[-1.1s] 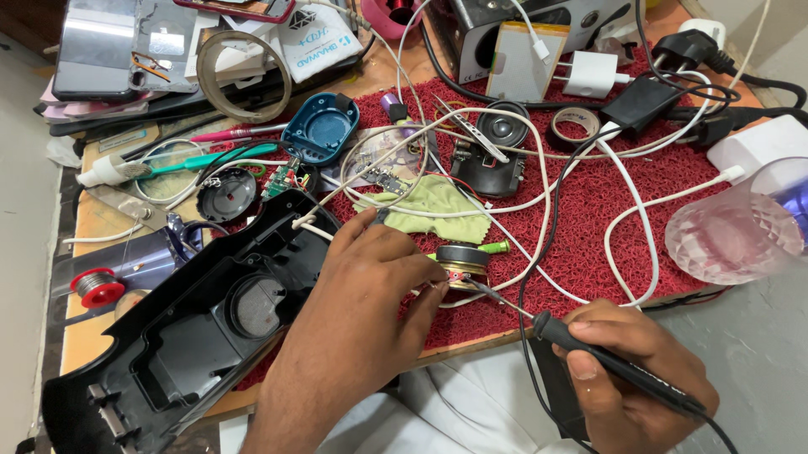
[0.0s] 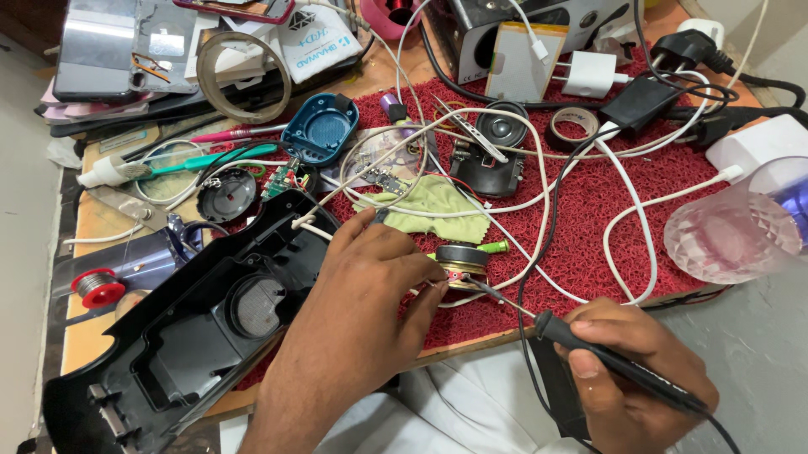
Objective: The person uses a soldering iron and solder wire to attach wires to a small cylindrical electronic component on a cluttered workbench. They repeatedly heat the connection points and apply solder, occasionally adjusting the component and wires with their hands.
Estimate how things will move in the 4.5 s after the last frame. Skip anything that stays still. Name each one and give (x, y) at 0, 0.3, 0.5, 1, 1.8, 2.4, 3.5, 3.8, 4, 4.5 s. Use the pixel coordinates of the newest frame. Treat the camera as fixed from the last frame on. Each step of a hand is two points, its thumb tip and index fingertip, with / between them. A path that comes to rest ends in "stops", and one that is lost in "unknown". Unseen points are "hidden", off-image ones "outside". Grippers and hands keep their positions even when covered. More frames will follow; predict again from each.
black-handled soldering iron: (583, 347) (583, 347) (594, 348) (602, 349) (585, 349) (585, 349) (582, 350) stops
right hand: (576, 345)/(584, 325) (578, 349)/(586, 328) (590, 351)/(598, 325) (603, 354)/(611, 331) (579, 354)/(588, 330) (577, 348)/(588, 325) (576, 349)/(585, 328) (577, 349)/(583, 329) (576, 350)/(582, 332) (571, 349)/(578, 333)

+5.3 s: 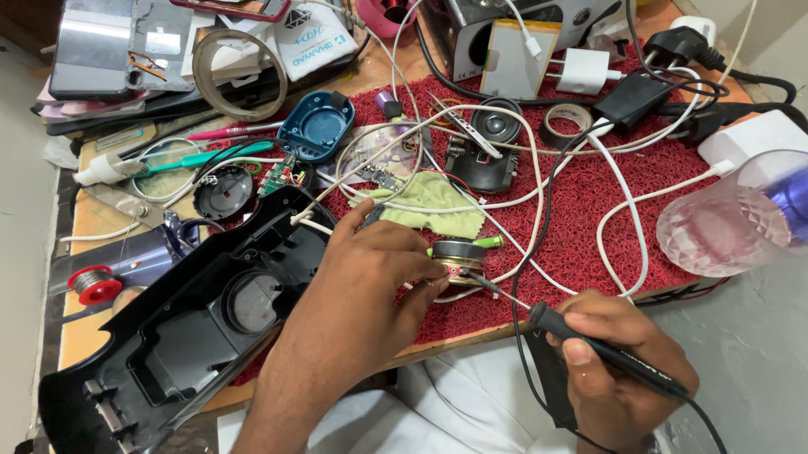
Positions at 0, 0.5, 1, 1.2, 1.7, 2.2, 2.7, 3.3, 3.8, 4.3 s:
black-handled soldering iron: (574, 338) (573, 338) (608, 353) (615, 348) (580, 351) (576, 351) (574, 349) (563, 349) stops
left hand: (434, 289)/(441, 283) (433, 291)/(439, 281) (416, 293)/(420, 260) (410, 296)/(418, 274) (422, 293)/(430, 275) (421, 288)/(427, 272) (419, 288)/(425, 273) (418, 292)/(426, 275) (424, 293)/(430, 278) (424, 294)/(432, 279)
right hand: (570, 342)/(576, 321) (570, 342)/(578, 321) (608, 355)/(618, 333) (617, 354)/(626, 331) (593, 373)/(605, 335) (586, 367)/(599, 331) (585, 366)/(596, 326) (562, 359)/(576, 331) (552, 355)/(565, 336) (553, 351)/(564, 336)

